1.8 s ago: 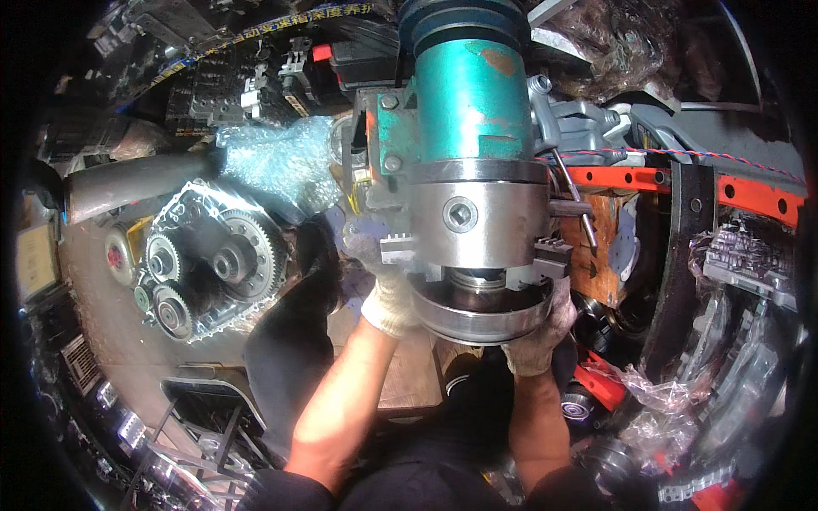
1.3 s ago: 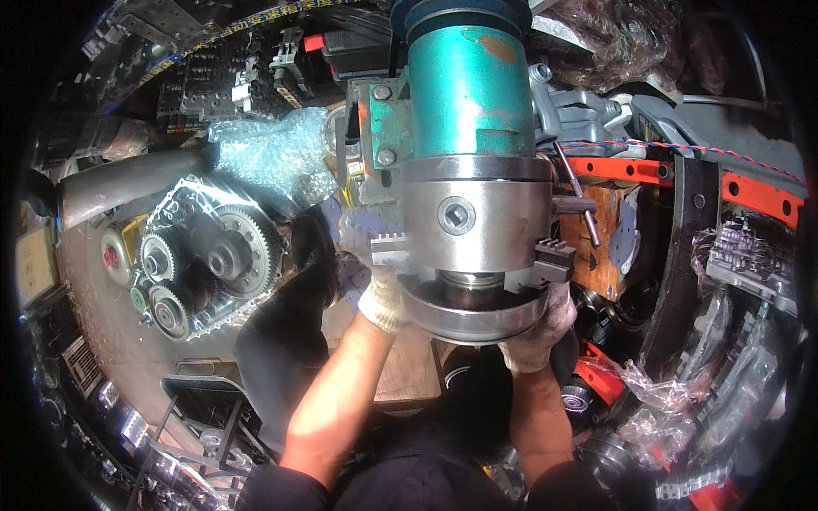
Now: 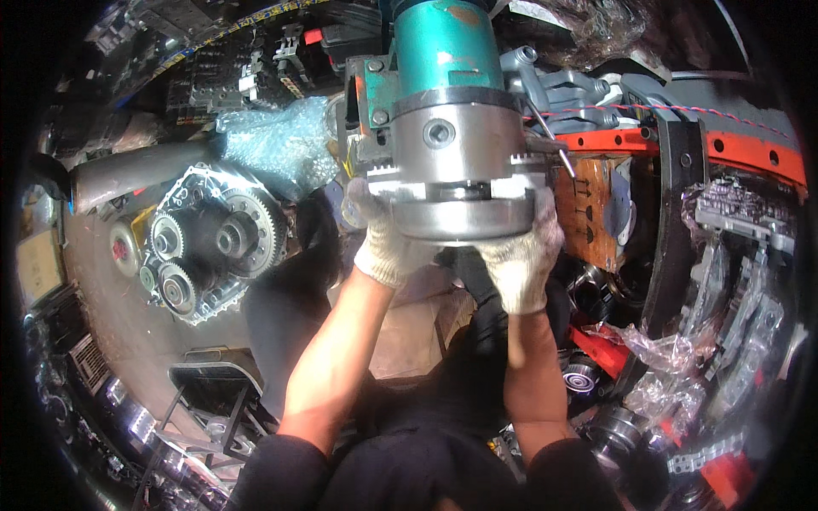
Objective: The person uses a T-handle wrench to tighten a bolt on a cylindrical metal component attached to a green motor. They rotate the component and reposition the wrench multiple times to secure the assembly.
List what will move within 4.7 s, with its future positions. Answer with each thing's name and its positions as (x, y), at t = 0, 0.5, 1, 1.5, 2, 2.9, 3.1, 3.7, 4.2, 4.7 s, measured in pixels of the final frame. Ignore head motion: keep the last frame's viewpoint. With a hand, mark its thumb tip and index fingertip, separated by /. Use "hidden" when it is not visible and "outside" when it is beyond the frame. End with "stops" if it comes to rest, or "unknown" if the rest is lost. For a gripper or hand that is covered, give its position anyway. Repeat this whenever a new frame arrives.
round steel pulley drum: (461, 220) (463, 187) (464, 190) stops
left hand: (332, 187)/(438, 151) (342, 172)/(436, 132) (341, 169)/(440, 129) (328, 179)/(463, 129) (338, 177)/(450, 122) (330, 175)/(455, 121) (338, 175)/(450, 119) (340, 171)/(450, 118) (334, 166)/(452, 115) (339, 181)/(450, 119)
right hand: (455, 221)/(521, 178) (467, 206)/(518, 161) (461, 219)/(532, 163) (580, 165)/(592, 124) (546, 141)/(537, 110) (545, 132)/(537, 94) (557, 143)/(552, 113) (554, 153)/(549, 112) (540, 121)/(530, 105) (536, 111)/(528, 102)

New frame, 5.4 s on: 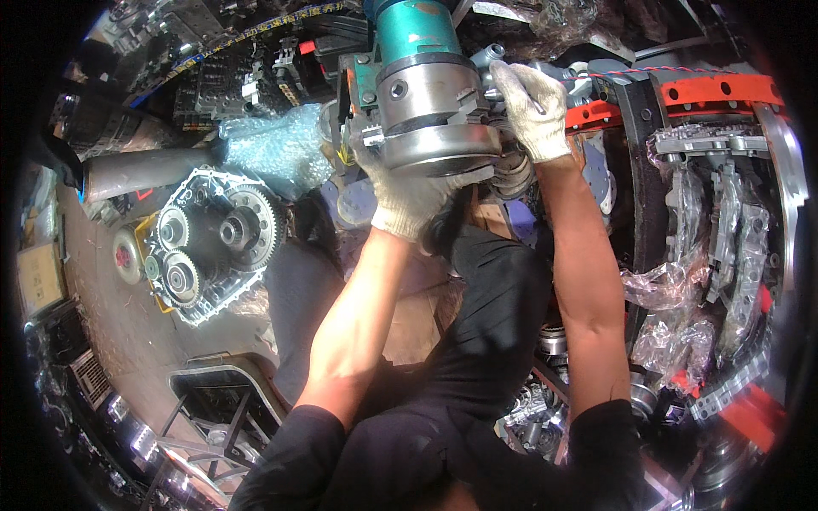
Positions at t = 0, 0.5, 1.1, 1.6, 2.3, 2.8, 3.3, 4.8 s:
left hand: (330, 143)/(430, 91) (334, 140)/(424, 91) (329, 139)/(430, 99) (325, 136)/(433, 99) (335, 129)/(430, 108) (334, 126)/(429, 100) (333, 128)/(431, 101) (335, 126)/(438, 103)
right hand: (497, 71)/(495, 72) (493, 83)/(488, 75) (494, 81)/(489, 78) (494, 86)/(488, 78) (507, 65)/(497, 82) (493, 83)/(492, 80) (501, 99)/(500, 78) (515, 113)/(510, 94)

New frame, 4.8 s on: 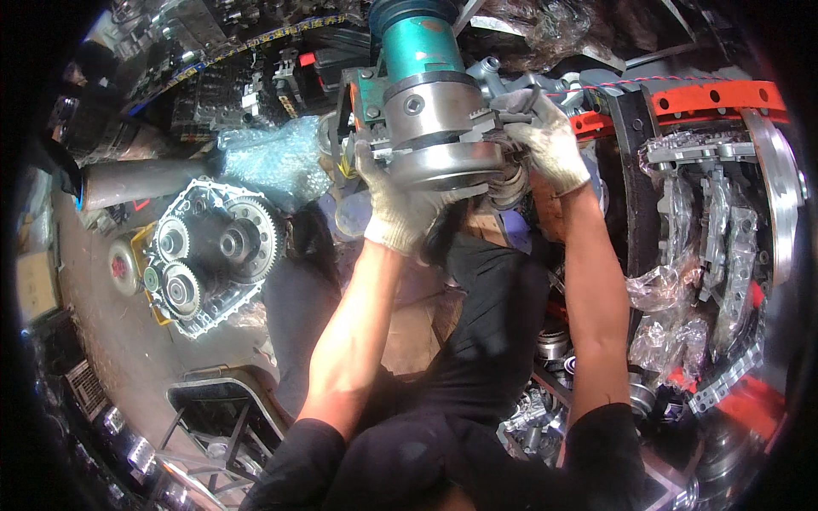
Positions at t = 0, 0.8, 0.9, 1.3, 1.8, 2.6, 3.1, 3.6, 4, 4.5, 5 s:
right hand: (513, 128)/(509, 109) (520, 126)/(521, 89) (513, 128)/(508, 93) (512, 125)/(505, 100) (517, 116)/(501, 73) (517, 146)/(511, 141) (531, 133)/(524, 102) (510, 125)/(504, 106) (516, 145)/(512, 124) (525, 76)/(520, 65) (527, 143)/(519, 111)

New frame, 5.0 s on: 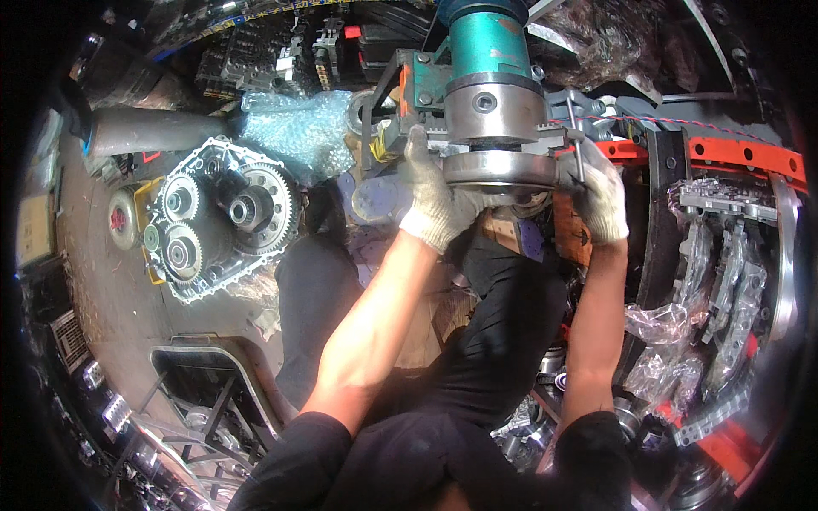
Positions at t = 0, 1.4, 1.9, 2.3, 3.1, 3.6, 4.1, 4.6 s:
T-handle chuck wrench: (574, 135) (577, 136) (584, 142) (586, 139) (573, 147) (574, 209) (512, 200) (509, 186)
left hand: (399, 125)/(483, 121) (402, 126)/(479, 119) (397, 127)/(482, 116) (401, 128)/(478, 117) (400, 123)/(472, 123) (405, 117)/(480, 121) (444, 111)/(448, 111) (476, 93)/(477, 103)
right hand: (572, 162)/(569, 129) (560, 128)/(556, 112) (560, 107)/(555, 101) (566, 99)/(556, 104) (547, 124)/(543, 111) (586, 172)/(558, 159) (489, 195)/(486, 171) (478, 188)/(472, 176)

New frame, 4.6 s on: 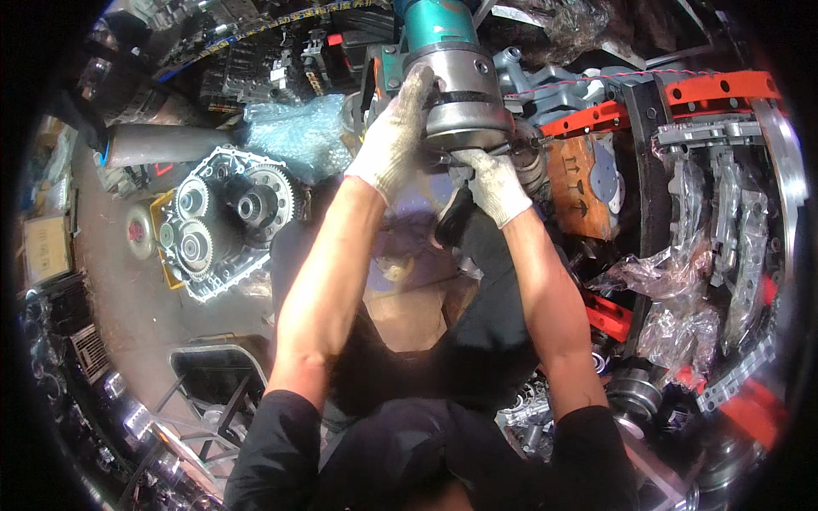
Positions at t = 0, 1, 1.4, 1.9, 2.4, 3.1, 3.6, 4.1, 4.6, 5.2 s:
round steel pulley drum: (468, 128) (461, 123) (462, 121) (464, 124) (468, 125) (469, 126) (467, 139) (461, 152) (455, 226) (456, 240)
T-handle chuck wrench: (486, 153) (481, 149) (492, 151) (550, 70) (514, 61) (531, 62) (537, 72) (532, 74) (541, 99) (543, 104)
left hand: (419, 62)/(437, 78) (440, 118)/(438, 90) (468, 148)/(436, 98) (477, 153)/(434, 97) (485, 157)/(425, 95) (486, 157)/(409, 97) (486, 160)/(399, 98) (485, 161)/(416, 100) (420, 201)/(359, 151) (390, 205)/(331, 157)
right hand: (456, 158)/(450, 149) (445, 147)/(440, 145) (451, 169)/(448, 147) (540, 75)/(534, 63) (503, 67)/(491, 56) (511, 44)/(495, 31) (524, 47)/(532, 33) (509, 72)/(554, 40) (519, 116)/(554, 67) (530, 125)/(553, 67)

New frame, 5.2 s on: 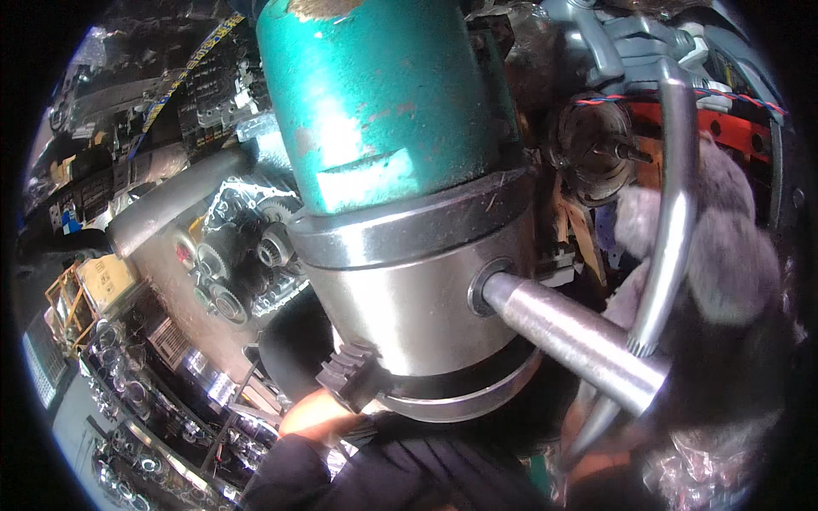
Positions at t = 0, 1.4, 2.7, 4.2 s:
round steel pulley drum: (458, 396) (473, 334) (477, 342) (479, 330)
T-handle chuck wrench: (620, 355) (547, 332) (431, 426) (593, 322)
left hand: (382, 344)/(301, 280) (434, 321)/(409, 291) (453, 324)/(401, 271) (472, 336)/(410, 232)
right hand: (583, 346)/(709, 219) (525, 311)/(504, 226) (383, 410)/(263, 293) (710, 295)/(658, 269)

